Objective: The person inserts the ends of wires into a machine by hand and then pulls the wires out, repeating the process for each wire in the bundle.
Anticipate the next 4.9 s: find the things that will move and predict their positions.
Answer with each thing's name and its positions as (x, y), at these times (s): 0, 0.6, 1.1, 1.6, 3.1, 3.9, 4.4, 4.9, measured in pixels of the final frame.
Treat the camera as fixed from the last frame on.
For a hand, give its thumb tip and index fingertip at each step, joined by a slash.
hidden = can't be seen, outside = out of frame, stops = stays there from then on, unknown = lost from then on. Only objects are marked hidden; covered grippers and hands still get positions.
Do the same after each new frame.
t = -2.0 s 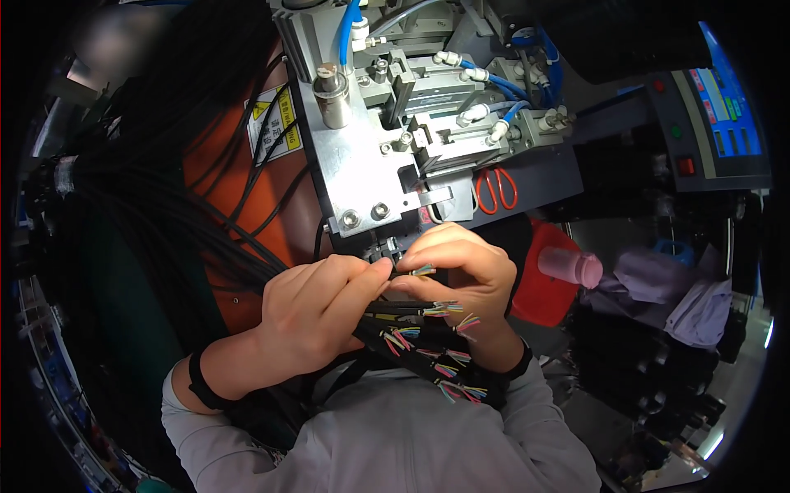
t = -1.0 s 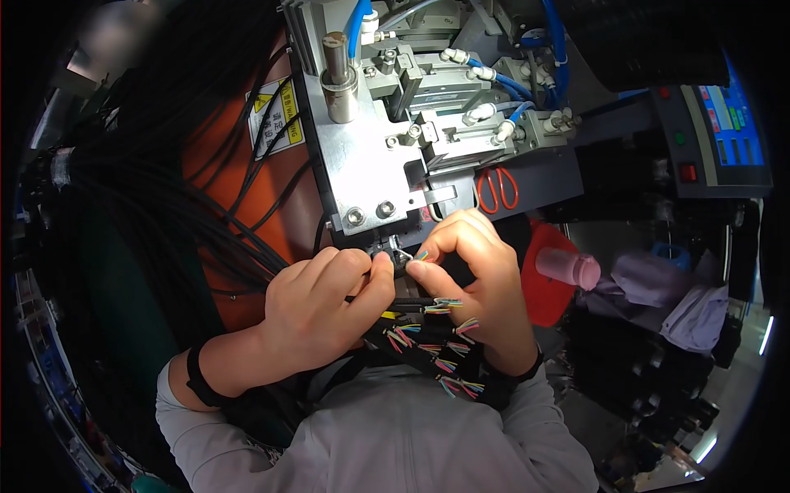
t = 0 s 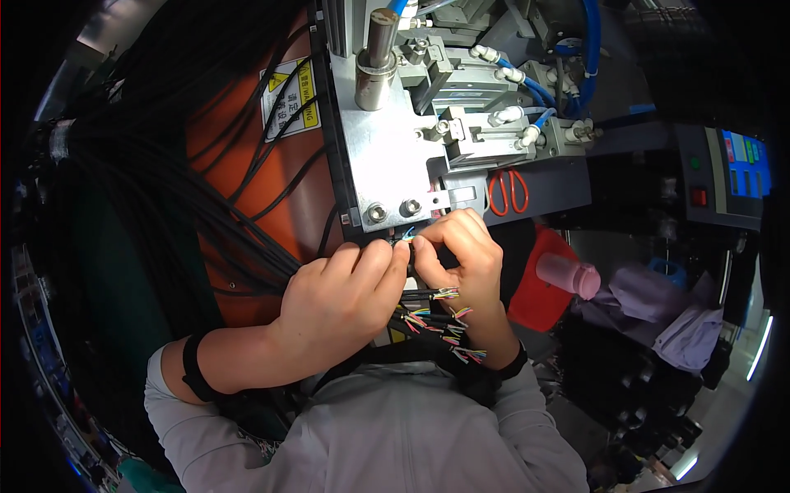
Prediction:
bundle of black cables: (263, 250) (259, 239) (248, 243) (243, 233) (257, 253) (261, 249) (254, 239) (254, 239)
black cable with colored wire ends: hidden (425, 270) (422, 285) (439, 268) (423, 258) (406, 241) hidden hidden
black cable with colored wire ends: hidden hidden hidden hidden (423, 311) (425, 281) (412, 288) (417, 272)
left hand: (379, 273)/(393, 247) (378, 262)/(390, 242) (360, 274)/(366, 252) (400, 293)/(416, 260) (390, 296)/(407, 258) (382, 269)/(395, 246) (361, 277)/(375, 248) (401, 288)/(403, 261)
right hand: (418, 238)/(428, 241) (413, 232)/(420, 222) (418, 238)/(429, 228) (432, 285)/(441, 271) (431, 262)/(436, 262) (417, 235)/(423, 235) (426, 275)/(436, 256) (413, 271)/(431, 260)

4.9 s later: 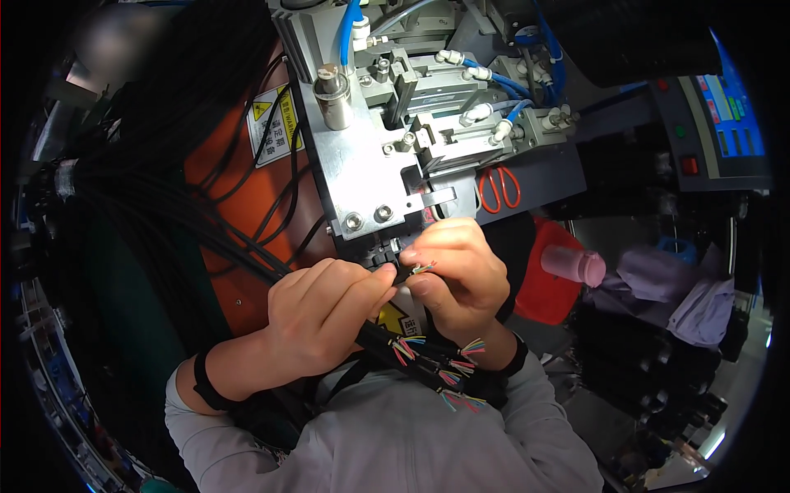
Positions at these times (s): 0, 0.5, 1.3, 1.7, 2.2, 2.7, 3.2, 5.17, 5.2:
bundle of black cables: (251, 258) (253, 259) (261, 267) (262, 272) (260, 265) (254, 257) (251, 264) (259, 268) (259, 268)
black cable with colored wire ends: (402, 275) (394, 263) (401, 256) (396, 246) (397, 244) hidden hidden hidden hidden
black cable with colored wire ends: hidden hidden hidden hidden (427, 293) (424, 302) (405, 277) (387, 248) (387, 247)
left hand: (390, 291)/(388, 266) (377, 292)/(378, 267) (384, 301)/(392, 259) (373, 283)/(385, 254) (370, 277)/(383, 250) (377, 282)/(378, 260) (389, 292)/(386, 271) (368, 277)/(382, 251) (366, 278)/(381, 252)
right hand: (399, 275)/(414, 262) (409, 257)/(425, 258) (415, 251)/(424, 247) (409, 244)/(416, 246) (406, 240)/(411, 241) (435, 304)/(448, 289) (406, 281)/(431, 264) (409, 238)/(417, 241) (408, 239)/(416, 241)

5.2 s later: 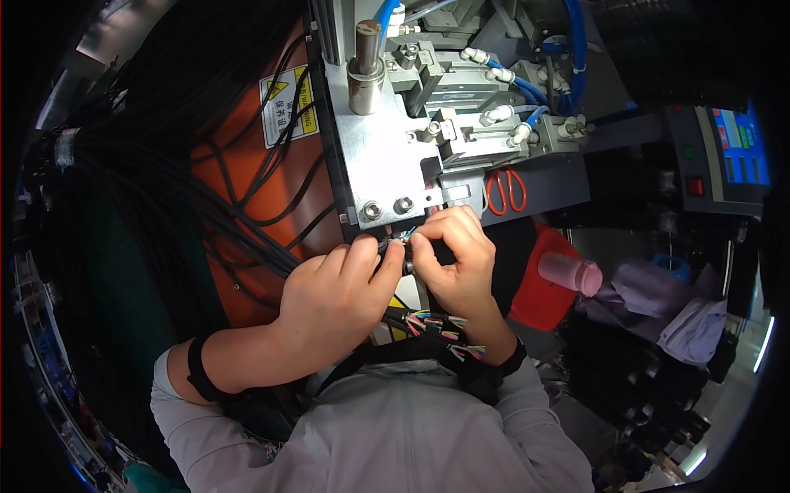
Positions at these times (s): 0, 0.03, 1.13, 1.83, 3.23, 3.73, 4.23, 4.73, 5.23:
bundle of black cables: (263, 253) (262, 253) (253, 234) (260, 241) (265, 254) (263, 240) (255, 219) (260, 235) (261, 234)
black cable with colored wire ends: hidden hidden (424, 306) (419, 277) (404, 240) (398, 238) hidden hidden hidden
black cable with colored wire ends: hidden hidden hidden hidden hidden hidden (437, 274) (415, 281) (408, 263)
left hand: (375, 269)/(392, 244) (373, 270)/(390, 244) (381, 279)/(386, 257) (396, 293)/(399, 267) (377, 274)/(392, 246) (371, 269)/(381, 248) (405, 290)/(414, 262) (396, 289)/(402, 268) (389, 298)/(394, 251)
right hand: (418, 232)/(426, 235) (417, 233)/(426, 236) (433, 312)/(440, 306) (414, 275)/(432, 256) (418, 238)/(425, 241) (415, 229)/(425, 230) (424, 289)/(436, 276) (410, 291)/(432, 268) (427, 259)/(441, 255)

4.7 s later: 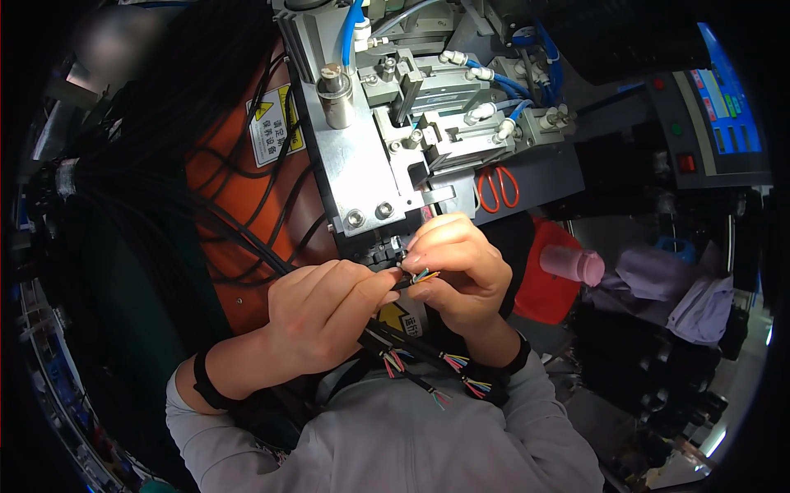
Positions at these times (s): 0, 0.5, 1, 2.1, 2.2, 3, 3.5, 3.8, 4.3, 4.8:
bundle of black cables: (255, 249) (257, 249) (265, 264) (249, 250) (248, 252) (256, 253) (258, 256) (259, 254) (266, 271) (264, 261)
black cable with colored wire ends: (404, 282) (397, 266) (397, 244) hidden hidden hidden hidden hidden hidden hidden
black cable with colored wire ends: hidden hidden hidden (408, 291) (406, 298) (404, 275) (397, 267) (410, 265) (396, 244) (389, 243)
black cable with colored wire ends: hidden hidden hidden (437, 304) (442, 309) (441, 338) (441, 308) (442, 314) (432, 302) (431, 298)
left hand: (387, 292)/(390, 271) (383, 301)/(382, 256) (371, 288)/(390, 257) (349, 277)/(359, 253) (350, 277)/(361, 253) (393, 287)/(386, 277) (371, 301)/(384, 276) (378, 294)/(396, 262) (371, 285)/(387, 252) (368, 277)/(382, 248)
right hand: (399, 292)/(418, 269) (416, 261)/(429, 256) (409, 240)/(419, 243) (420, 265)/(431, 256) (426, 314)/(438, 301) (408, 275)/(435, 252) (408, 266)/(426, 258) (421, 270)/(430, 264) (408, 242)/(415, 243) (405, 240)/(411, 237)

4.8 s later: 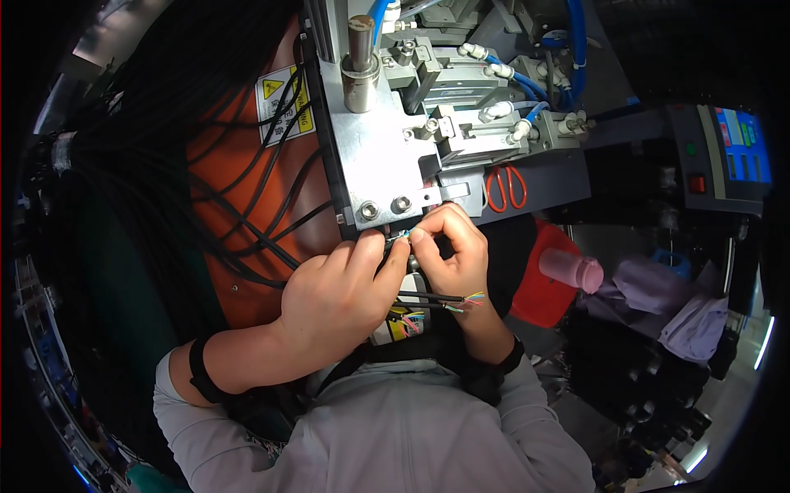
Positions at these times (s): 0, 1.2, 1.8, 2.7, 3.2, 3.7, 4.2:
bundle of black cables: (264, 248) (258, 240) (254, 246) (265, 250) (262, 234) (247, 232) (254, 233)
black cable with colored wire ends: (438, 297) (404, 262) (398, 262) (400, 239) (401, 233) hidden hidden
black cable with colored wire ends: hidden hidden hidden (432, 316) (432, 291) (433, 262) (405, 267)
left hand: (374, 271)/(391, 241) (389, 283)/(393, 259) (380, 279)/(381, 267) (378, 268)/(396, 244) (369, 263)/(383, 243) (397, 285)/(402, 258) (394, 280)/(395, 261)
right hand: (414, 234)/(420, 232) (402, 271)/(414, 247) (414, 258)/(426, 256) (414, 236)/(422, 236) (414, 222)/(418, 225) (436, 283)/(448, 269) (407, 266)/(418, 256)

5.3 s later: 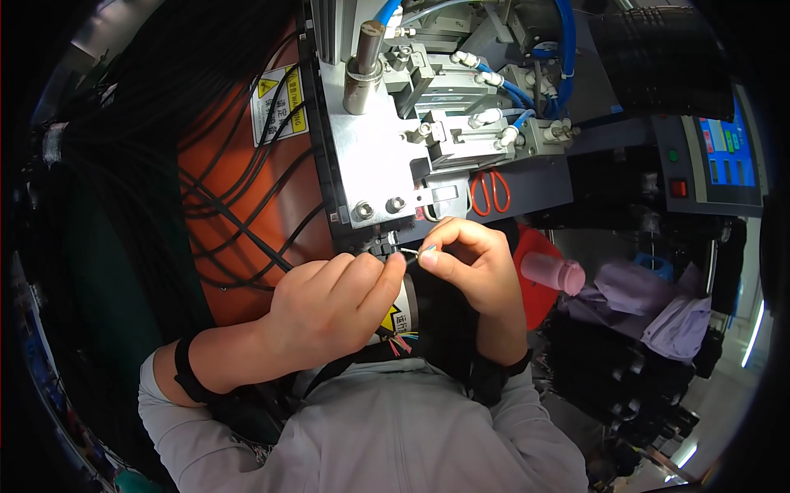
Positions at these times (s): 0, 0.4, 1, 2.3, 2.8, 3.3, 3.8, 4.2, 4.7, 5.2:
black cable with colored wire ends: (406, 255) (395, 240) (388, 241) hidden hidden hidden hidden hidden hidden hidden
black cable with colored wire ends: hidden hidden hidden (397, 275) (397, 258) (393, 256) (399, 265) (401, 250) (391, 239) (381, 239)
left hand: (373, 291)/(397, 258) (368, 278)/(392, 245) (366, 272)/(387, 245) (378, 291)/(390, 271) (376, 273)/(382, 258) (367, 268)/(370, 272) (371, 274)/(377, 276) (373, 279)/(388, 259) (368, 265)/(383, 245) (345, 273)/(349, 257)
right hand: (417, 259)/(424, 256) (407, 237)/(413, 237) (404, 233)/(411, 238) (396, 289)/(417, 273) (396, 262)/(410, 250) (401, 265)/(418, 260) (411, 270)/(421, 266) (410, 247)/(415, 247) (402, 237)/(408, 239) (397, 239)/(408, 233)

